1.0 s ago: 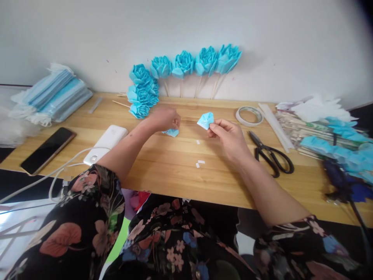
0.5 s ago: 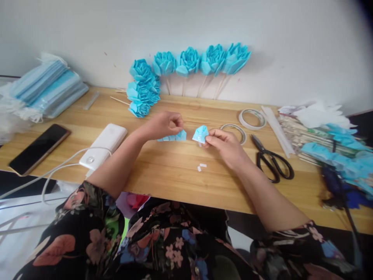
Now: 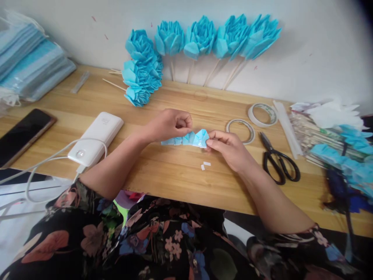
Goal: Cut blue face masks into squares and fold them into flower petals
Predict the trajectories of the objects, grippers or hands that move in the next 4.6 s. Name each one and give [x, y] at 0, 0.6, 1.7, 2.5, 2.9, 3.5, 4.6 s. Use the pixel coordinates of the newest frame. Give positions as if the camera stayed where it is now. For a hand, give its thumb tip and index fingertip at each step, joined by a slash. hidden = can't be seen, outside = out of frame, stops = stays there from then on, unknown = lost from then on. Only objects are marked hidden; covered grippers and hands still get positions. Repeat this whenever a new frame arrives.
single folded blue petal: [201, 138] [198, 139] [199, 141] [200, 136] [199, 135] [203, 147] [214, 134]
long strip of blue petals: [179, 141] [179, 141] [181, 144] [185, 141] [186, 139] [191, 148] [202, 126]
left hand: [189, 133]/[188, 132] [190, 134]/[189, 134] [195, 137]/[197, 133] [193, 134]/[199, 129] [191, 132]/[199, 123] [198, 143]/[212, 120] [207, 133]/[204, 141]
right hand: [204, 141]/[206, 148] [200, 144]/[205, 148] [200, 144]/[204, 148] [192, 144]/[190, 124] [195, 148]/[195, 117] [202, 137]/[203, 122] [217, 127]/[217, 116]

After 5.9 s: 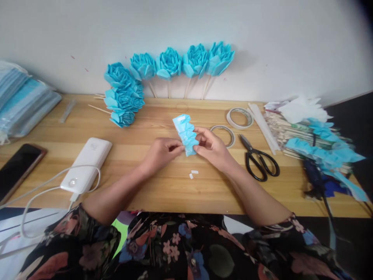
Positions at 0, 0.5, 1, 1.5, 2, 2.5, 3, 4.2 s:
single folded blue petal: [191, 148] [192, 142] [169, 142] [167, 145] [166, 150] stops
long strip of blue petals: [186, 134] [186, 128] [156, 139] stops
left hand: [184, 148]/[180, 155] [161, 147]/[161, 156] [161, 189]/[163, 195] [156, 157]/[160, 152] [157, 156]/[161, 152] [153, 160]/[156, 162] [179, 230]/[185, 239] unknown
right hand: [192, 148]/[189, 131] [192, 137]/[189, 119] [169, 137]/[164, 129] [168, 141]/[162, 131] [179, 121]/[178, 121] [191, 136]/[185, 143] [194, 160]/[186, 163] [163, 217]/[159, 228]

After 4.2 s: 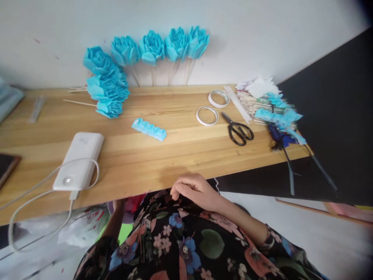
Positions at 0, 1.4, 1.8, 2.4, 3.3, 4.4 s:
long strip of blue petals: [149, 129] [149, 129] [149, 129] [149, 129] [140, 129] [133, 128]
wide white tape roll: [219, 98] [226, 104] [226, 106] stops
right hand: [174, 185]/[172, 198] [222, 109]/[221, 110] [220, 106]/[219, 106] [205, 119]/[201, 118] [146, 133]/[135, 119] [166, 132]/[160, 131]

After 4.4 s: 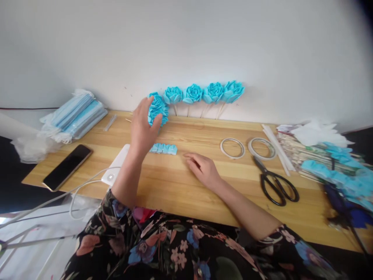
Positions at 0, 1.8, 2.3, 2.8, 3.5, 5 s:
short strip of three blue petals: hidden hidden hidden [271, 164] [196, 184] [199, 158]
pair of joined blue petals: hidden hidden hidden [277, 157] [186, 182] [195, 158]
right hand: [188, 161]/[183, 157] [310, 135]/[306, 129] [333, 136]/[335, 145] [276, 159]/[260, 148] [195, 191]/[191, 162] [204, 158]/[199, 146]

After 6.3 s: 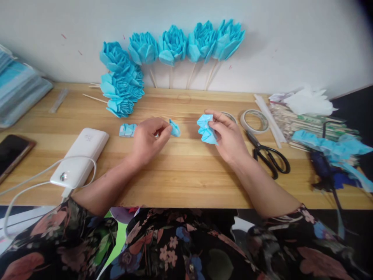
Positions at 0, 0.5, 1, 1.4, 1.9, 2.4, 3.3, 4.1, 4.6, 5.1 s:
short strip of three blue petals: [206, 129] [206, 130] [188, 154] [180, 155] stops
pair of joined blue petals: [174, 128] [184, 128] [181, 123] [180, 122] [188, 129] [199, 125] [189, 125] [183, 128] [180, 127] [185, 135]
left hand: [172, 128]/[167, 138] [182, 143]/[181, 137] [173, 127]/[179, 129] [174, 127]/[180, 129] [181, 137]/[188, 136] [180, 128]/[176, 139] [181, 126]/[179, 129] [185, 136]/[178, 139] [184, 135]/[176, 139] [186, 144]/[178, 145]
right hand: [208, 123]/[202, 112] [208, 123]/[201, 113] [193, 150]/[187, 134] [198, 149]/[188, 155] [195, 136]/[193, 131] [208, 124]/[209, 127] [199, 128]/[200, 130] [189, 138]/[195, 141] [193, 135]/[191, 138] [195, 134]/[194, 137]

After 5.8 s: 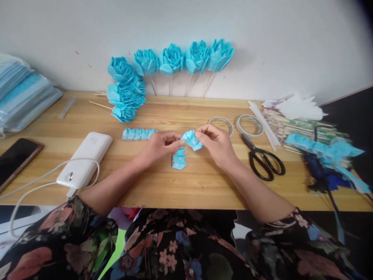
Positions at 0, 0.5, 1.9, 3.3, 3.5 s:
pair of joined blue petals: [192, 140] [192, 144] [185, 134] [195, 106] [193, 119]
left hand: [186, 144]/[184, 146] [187, 150]/[181, 152] [148, 122]/[151, 123] [146, 125]/[147, 130] [145, 125]/[147, 129]
right hand: [195, 133]/[196, 138] [191, 136]/[194, 141] [183, 127]/[184, 133] [184, 105]/[186, 112] [185, 116]/[188, 122]

